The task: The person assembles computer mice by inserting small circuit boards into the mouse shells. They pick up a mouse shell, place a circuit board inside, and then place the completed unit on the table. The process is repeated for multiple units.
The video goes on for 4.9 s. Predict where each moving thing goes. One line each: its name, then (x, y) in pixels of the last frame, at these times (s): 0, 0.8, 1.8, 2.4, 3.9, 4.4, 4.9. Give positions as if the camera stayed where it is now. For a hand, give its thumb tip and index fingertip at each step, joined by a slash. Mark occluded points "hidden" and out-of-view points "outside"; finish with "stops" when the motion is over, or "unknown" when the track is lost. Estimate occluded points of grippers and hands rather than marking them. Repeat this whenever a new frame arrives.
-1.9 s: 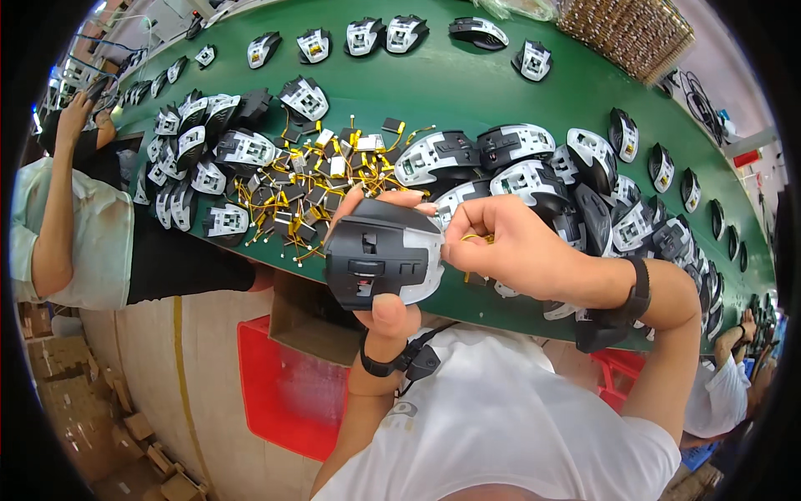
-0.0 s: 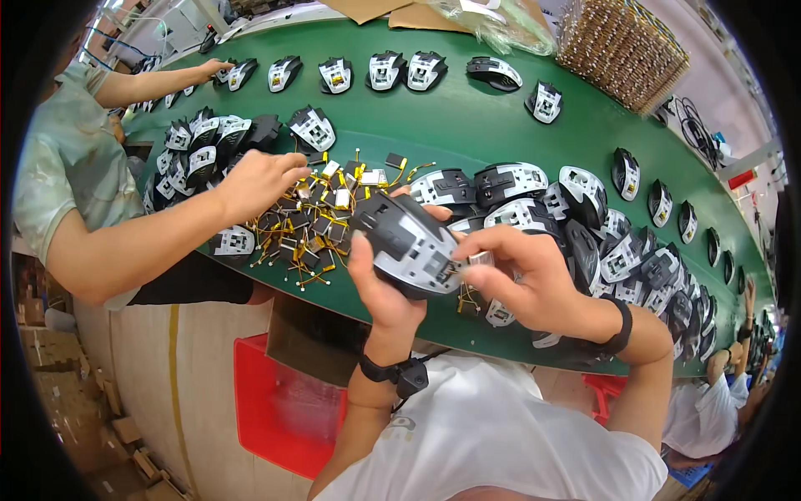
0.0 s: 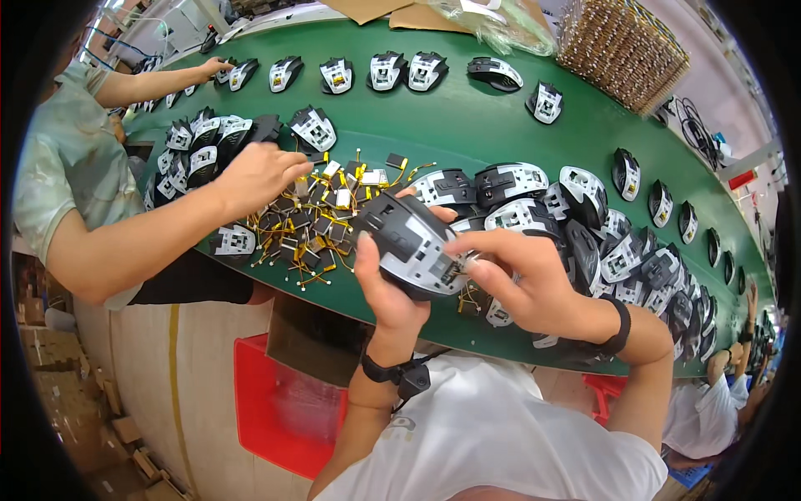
black and silver mouse shell: (411, 245) (390, 252) (420, 235) (399, 224) (440, 234) (450, 233) (510, 180)
small battery with yellow wires: (473, 261) (455, 250) (451, 260) (431, 232) (462, 265) (480, 263) hidden
left hand: (349, 235)/(404, 190) (348, 282)/(360, 192) (363, 217)/(419, 184) (344, 210)/(400, 179) (382, 208)/(451, 182) (403, 205)/(460, 186) (412, 210)/(451, 172)
right hand: (465, 275)/(455, 236) (458, 253)/(468, 248) (460, 271)/(465, 247) (473, 280)/(451, 240) (514, 299)/(477, 283) (509, 281)/(489, 266) (547, 202)/(530, 195)

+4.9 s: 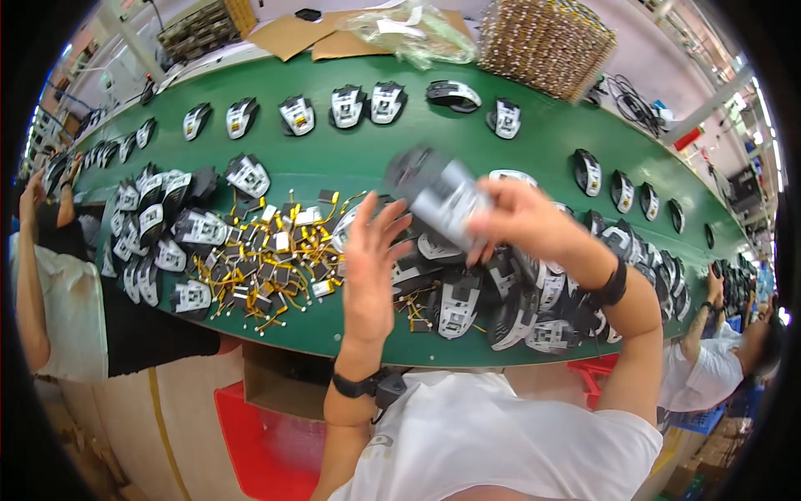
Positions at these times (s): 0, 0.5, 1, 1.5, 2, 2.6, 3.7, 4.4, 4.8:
black and silver mouse shell: (438, 197) (562, 167) stops
black and silver mouse shell: (504, 119) (504, 119) (552, 111) (322, 319) (276, 344) (263, 353) (304, 295) (338, 297) (354, 290)
small battery with yellow wires: hidden hidden hidden hidden hidden (294, 281) (370, 291) hidden hidden
left hand: (344, 243)/(381, 198) (372, 264)/(373, 226) (294, 312)/(292, 276) (299, 320)/(322, 262) (228, 363)/(247, 300) (219, 373)/(232, 311) (267, 305)/(292, 232) (266, 298)/(312, 232) (285, 276)/(350, 229)
right hand: (477, 211)/(463, 207) (564, 153)/(585, 163) (512, 100)/(521, 87) (380, 289)/(357, 254) (354, 277)/(345, 272) (319, 298)/(315, 290) (380, 310)/(376, 302) (414, 324)/(398, 307) (432, 323)/(427, 310)

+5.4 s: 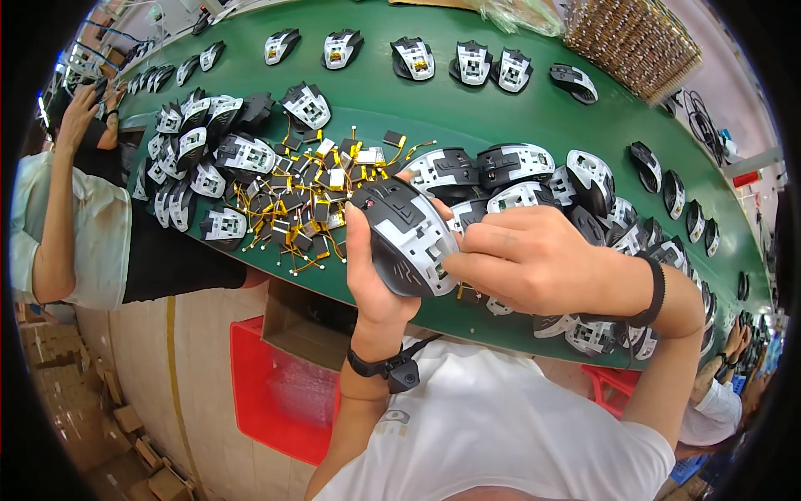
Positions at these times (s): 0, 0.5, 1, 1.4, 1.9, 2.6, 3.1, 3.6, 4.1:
black and silver mouse shell: (404, 237) (414, 231) (413, 224) (413, 245) (413, 264) (416, 240) (462, 231) (441, 243) (445, 232)
small battery with yellow wires: hidden hidden (471, 243) (472, 272) (475, 287) (531, 273) (525, 275) (490, 270) (480, 275)
left hand: (337, 208)/(406, 174) (351, 199)/(423, 179) (339, 210)/(412, 169) (335, 307)/(383, 166) (341, 343)/(386, 186) (338, 273)/(405, 166) (387, 224)/(464, 167) (386, 295)/(423, 178) (368, 228)/(450, 171)
right hand: (482, 284)/(478, 263) (483, 286)/(488, 269) (477, 279)/(465, 261) (473, 278)/(467, 276) (474, 291)/(459, 300) (515, 281)/(503, 254) (535, 274)/(523, 247) (494, 278)/(498, 268) (490, 294)/(493, 265)

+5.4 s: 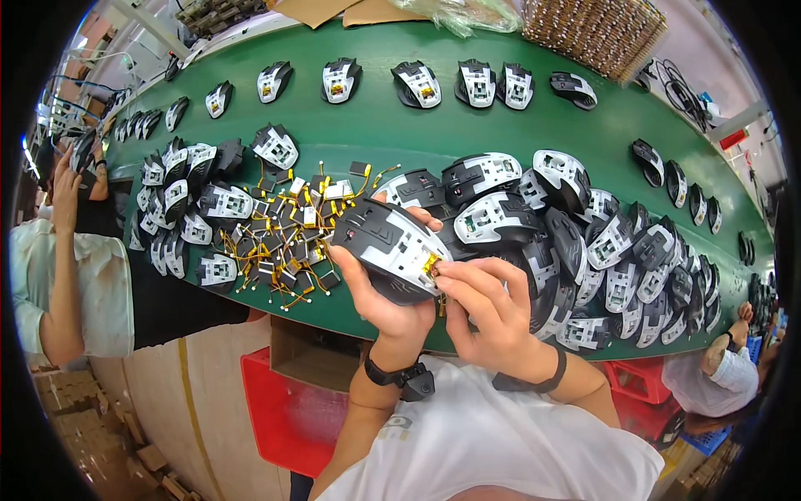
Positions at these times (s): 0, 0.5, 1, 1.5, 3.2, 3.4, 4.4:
black and silver mouse shell: (573, 89) (573, 89) (573, 89) (573, 89) (588, 80) (477, 109) (261, 334)
left hand: (325, 254)/(387, 199) (325, 242)/(400, 195) (316, 256)/(374, 197) (325, 243)/(386, 196) (347, 277)/(343, 243) (392, 267)/(384, 195) (251, 329)/(307, 252)
right hand: (456, 299)/(445, 279) (470, 303)/(447, 285) (456, 311)/(440, 278) (459, 309)/(435, 278) (582, 84)/(582, 65) (488, 149)/(487, 83) (343, 206)/(339, 205)

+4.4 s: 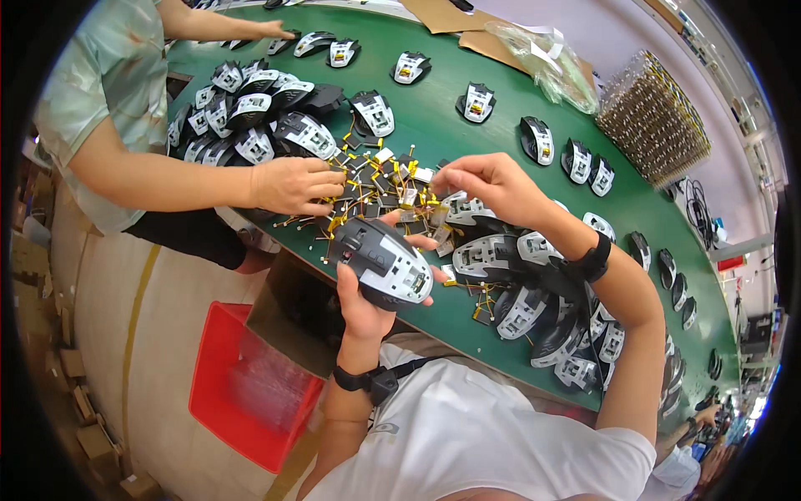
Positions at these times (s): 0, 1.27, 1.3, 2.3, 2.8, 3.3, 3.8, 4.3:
black and silver mouse shell: (380, 262) (460, 259) (468, 264) (475, 252) (485, 253) (484, 252) (491, 246) (514, 246)
small battery with yellow wires: (437, 214) (508, 237) (512, 241) (509, 300) (516, 273) (519, 273) stops
left hand: (326, 261)/(395, 213) (429, 280)/(476, 212) (439, 288)/(485, 222) (416, 229)/(487, 214) (432, 224)/(497, 221) (439, 223)/(496, 223) (433, 232)/(496, 212) (446, 264)/(489, 201)
right hand: (448, 187)/(439, 186) (519, 212)/(509, 203) (521, 217)/(510, 208) (519, 309)/(520, 292) (517, 310)/(515, 292) (514, 312)/(514, 293) (511, 317)/(509, 294) (510, 296)/(502, 308)

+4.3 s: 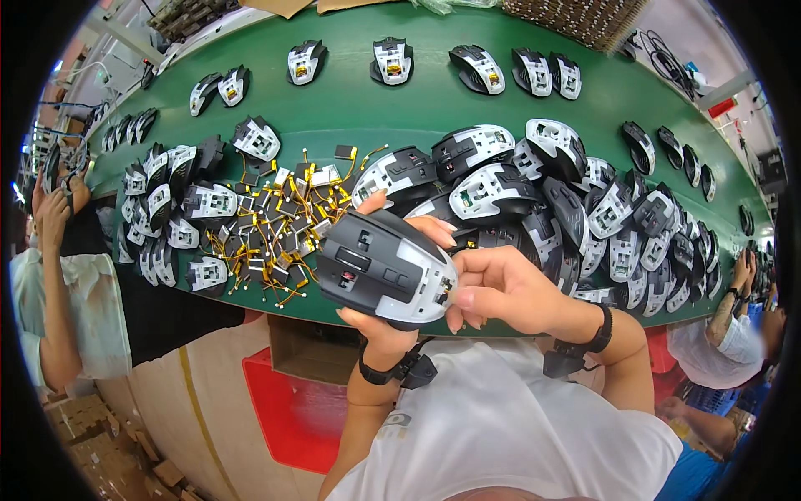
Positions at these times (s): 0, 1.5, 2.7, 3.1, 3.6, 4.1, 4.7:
black and silver mouse shell: (386, 268) (390, 241) (406, 239) (391, 237) (398, 234) (410, 234) (400, 239)
small battery with yellow wires: (464, 249) (429, 263) (443, 263) (428, 247) (436, 257) (450, 251) (435, 255)
left hand: (320, 320)/(375, 191) (329, 236)/(402, 185) (346, 231)/(417, 186) (333, 240)/(388, 187) (337, 230)/(408, 174) (351, 235)/(412, 176) (341, 243)/(402, 182)
right hand: (452, 292)/(451, 305) (457, 293)/(427, 267) (465, 275)/(463, 262) (455, 293)/(441, 256) (464, 288)/(445, 263) (473, 281)/(451, 260) (461, 292)/(453, 257)

